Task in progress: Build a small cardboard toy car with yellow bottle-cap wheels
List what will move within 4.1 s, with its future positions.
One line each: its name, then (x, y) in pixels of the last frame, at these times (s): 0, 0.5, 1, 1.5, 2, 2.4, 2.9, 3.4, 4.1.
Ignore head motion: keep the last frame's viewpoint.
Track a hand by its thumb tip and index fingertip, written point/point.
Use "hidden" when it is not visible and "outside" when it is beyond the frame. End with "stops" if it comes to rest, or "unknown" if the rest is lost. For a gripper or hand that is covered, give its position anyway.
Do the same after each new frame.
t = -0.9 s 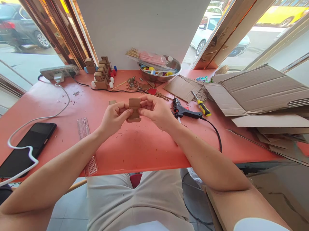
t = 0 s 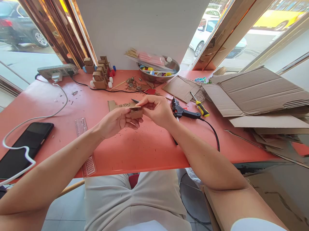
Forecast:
left hand: (134, 109)/(139, 117) (136, 107)/(138, 119) (135, 111)/(130, 108) (135, 112)/(133, 109) (133, 111)/(130, 112) (133, 110)/(127, 107) stops
right hand: (137, 110)/(136, 111) (138, 111)/(133, 113) (135, 111)/(135, 108) (134, 112)/(135, 108) (132, 111)/(136, 110) (132, 111)/(137, 110) (132, 111)/(139, 111) (132, 110)/(140, 110) (130, 112)/(137, 108)

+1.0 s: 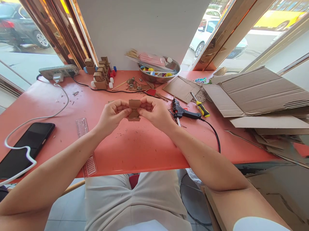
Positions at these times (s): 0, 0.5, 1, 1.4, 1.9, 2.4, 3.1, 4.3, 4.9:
small folded cardboard strip: (134, 110) (134, 110) (134, 111) (134, 111) (134, 113) (133, 113) (135, 112) (136, 117) (135, 120)
left hand: (136, 111)/(131, 109) (135, 112)/(133, 109) (134, 111)/(131, 112) (134, 111)/(128, 108) (133, 112)/(130, 110) (134, 111)/(131, 109) (135, 112)/(130, 109) (139, 109)/(137, 121) (140, 116)/(137, 117)
right hand: (136, 111)/(136, 108) (135, 112)/(135, 108) (133, 112)/(137, 111) (133, 112)/(137, 110) (132, 111)/(140, 111) (133, 110)/(140, 110) (131, 112)/(138, 109) (134, 115)/(133, 113) (132, 114)/(135, 114)

